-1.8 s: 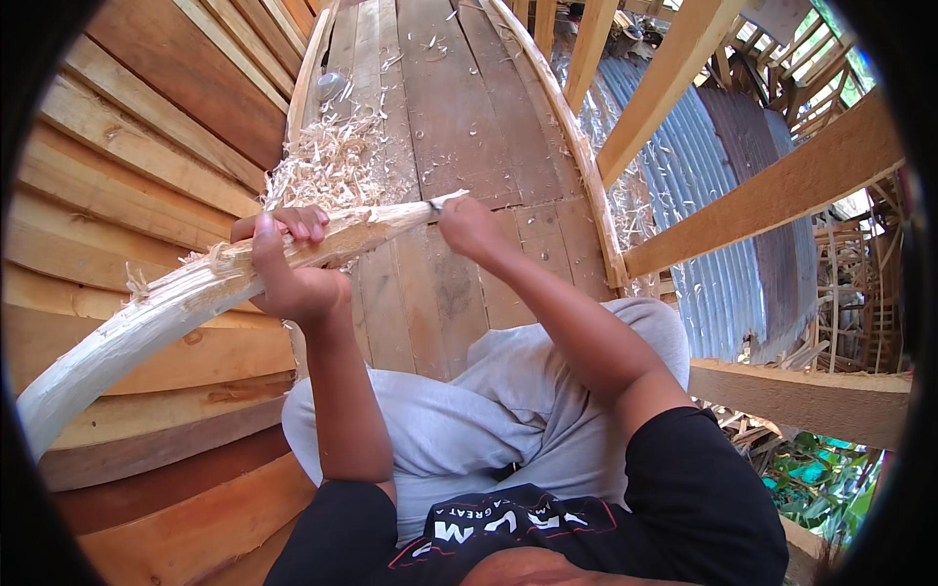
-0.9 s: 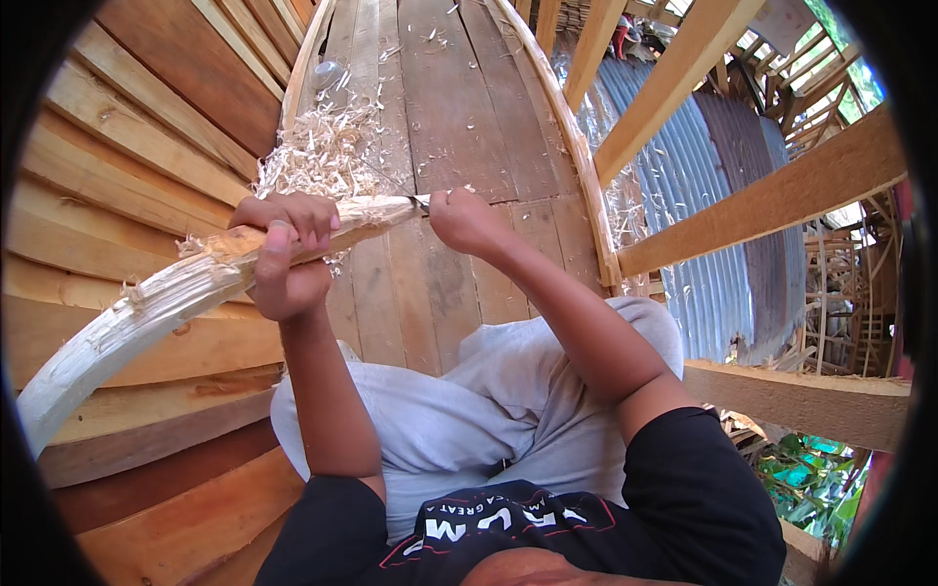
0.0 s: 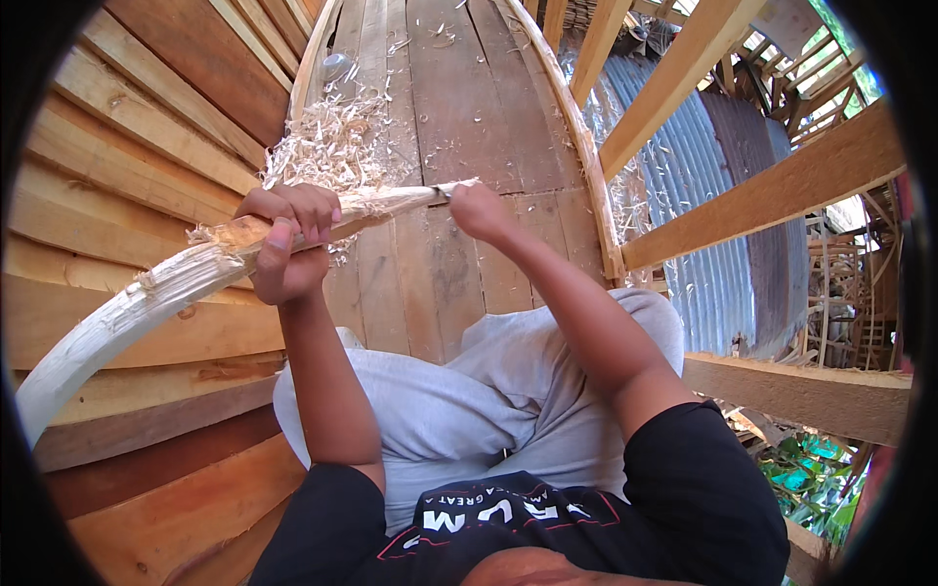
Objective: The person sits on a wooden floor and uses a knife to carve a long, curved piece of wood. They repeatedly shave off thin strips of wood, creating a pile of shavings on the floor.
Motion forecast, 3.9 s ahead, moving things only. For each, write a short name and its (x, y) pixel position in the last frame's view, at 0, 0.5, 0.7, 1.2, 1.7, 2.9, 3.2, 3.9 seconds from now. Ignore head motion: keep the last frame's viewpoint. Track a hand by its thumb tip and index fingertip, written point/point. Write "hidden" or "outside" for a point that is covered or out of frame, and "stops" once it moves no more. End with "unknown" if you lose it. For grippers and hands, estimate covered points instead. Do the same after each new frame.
long curved pale wooden stick: (239, 246) (226, 246) (222, 241) (213, 227) (222, 241) (222, 256) (228, 253) (220, 261)
thin-bladed carving knife: (443, 192) (422, 195) (410, 189) (412, 184) (462, 182) (429, 185) (479, 186) (414, 189)
left hand: (283, 236)/(286, 235) (255, 228)/(265, 229) (255, 224)/(265, 226) (223, 226)/(208, 186) (252, 224)/(255, 194) (252, 221)/(247, 234) (269, 222)/(263, 236) (254, 222)/(249, 239)
right hand: (462, 191)/(465, 207) (454, 193)/(456, 211) (443, 191)/(447, 210) (447, 185)/(449, 203) (475, 179)/(483, 203) (459, 189)/(462, 209) (491, 192)/(492, 207) (434, 183)/(442, 202)

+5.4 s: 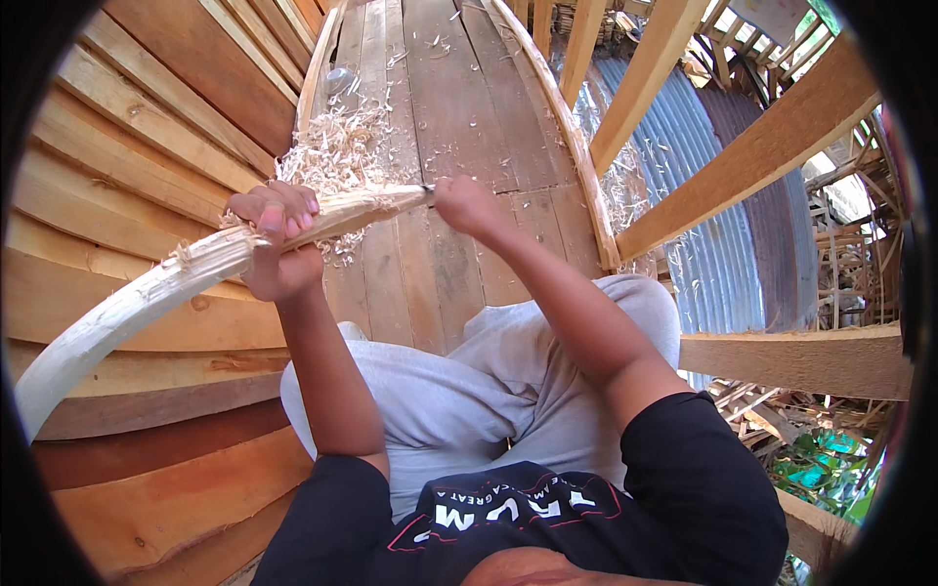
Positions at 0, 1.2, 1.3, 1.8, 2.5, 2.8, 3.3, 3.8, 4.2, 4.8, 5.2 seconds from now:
long curved pale wooden stick: (239, 248) (233, 249) (247, 233) (241, 233) (235, 234) (218, 246) (220, 248) (218, 249) (225, 244) (219, 244) (215, 256)
thin-bladed carving knife: (428, 188) (404, 187) (446, 178) (480, 181) (475, 182) (405, 193) (442, 187) (467, 187) (475, 191) (446, 189) (421, 194)
left hand: (275, 213)/(266, 230) (273, 206)/(268, 220) (279, 199)/(275, 217) (281, 194)/(272, 209) (251, 199)/(251, 215) (238, 205)/(240, 222) (233, 200)/(238, 215) (230, 197)/(237, 215) (245, 191)/(251, 214) (237, 205)/(241, 223) (255, 231)/(250, 239)
right hand: (441, 191)/(447, 202) (437, 180)/(446, 202) (458, 179)/(463, 198) (486, 189)/(491, 198) (474, 192)/(475, 202) (445, 196)/(451, 204) (455, 191)/(463, 207) (474, 191)/(481, 202) (487, 192)/(489, 201) (460, 200)/(460, 205) (442, 189)/(456, 203)

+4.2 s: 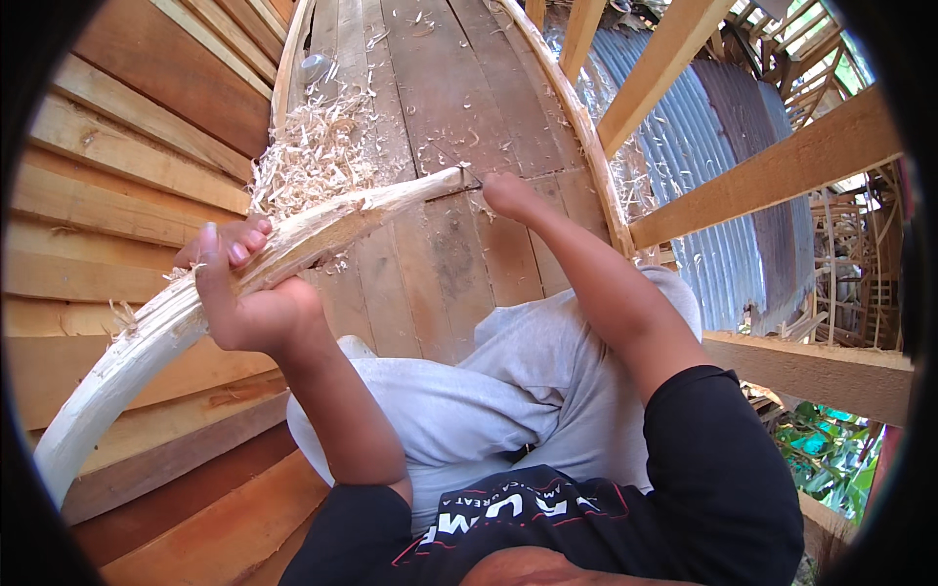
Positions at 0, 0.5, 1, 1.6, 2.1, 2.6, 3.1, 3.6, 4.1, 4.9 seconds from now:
long curved pale wooden stick: (193, 302) (186, 300) (185, 317) (196, 339) (207, 345) (199, 334) (202, 323) (201, 329) stops
thin-bladed carving knife: (467, 182) (436, 183) (410, 191) (440, 182) (467, 183) (400, 193) (438, 183) (440, 185) (413, 187) (403, 185)
left hand: (205, 232)/(216, 258) (199, 249)/(207, 270) (224, 283)/(222, 288) (289, 310)/(279, 300) (308, 324)/(286, 313) (254, 310)/(243, 301) (257, 306)/(245, 302) (261, 306)/(249, 301) (251, 308)/(243, 304) (249, 308)/(238, 305)
right hand: (481, 182)/(483, 191) (453, 194)/(453, 198) (433, 185)/(448, 197) (461, 182)/(467, 197) (472, 186)/(479, 194) (440, 182)/(448, 197) (446, 184)/(456, 200) (460, 178)/(467, 193) (452, 182)/(458, 196) (452, 188)/(457, 196)

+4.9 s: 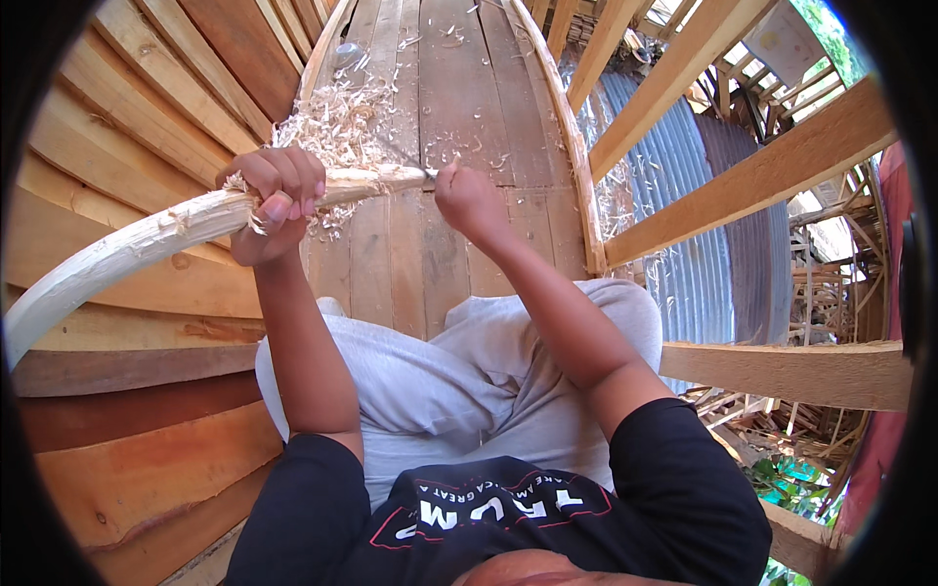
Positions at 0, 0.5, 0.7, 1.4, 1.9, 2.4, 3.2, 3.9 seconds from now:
thin-bladed carving knife: (422, 170) (461, 177) (467, 178) (465, 176) (434, 174) (464, 173) (469, 175) (503, 161)
left hand: (282, 205)/(270, 205) (274, 202)/(267, 201) (264, 197)/(260, 199) (263, 191)/(258, 197) (261, 192)/(257, 195) (263, 196)/(258, 200) (262, 189)/(257, 191) (253, 194)/(243, 200)
right hand: (465, 181)/(467, 191) (473, 178)/(471, 191) (478, 181)/(480, 192) (482, 175)/(483, 188) (469, 179)/(471, 190) (481, 176)/(483, 188) (482, 181)/(483, 189) (513, 161)/(521, 177)

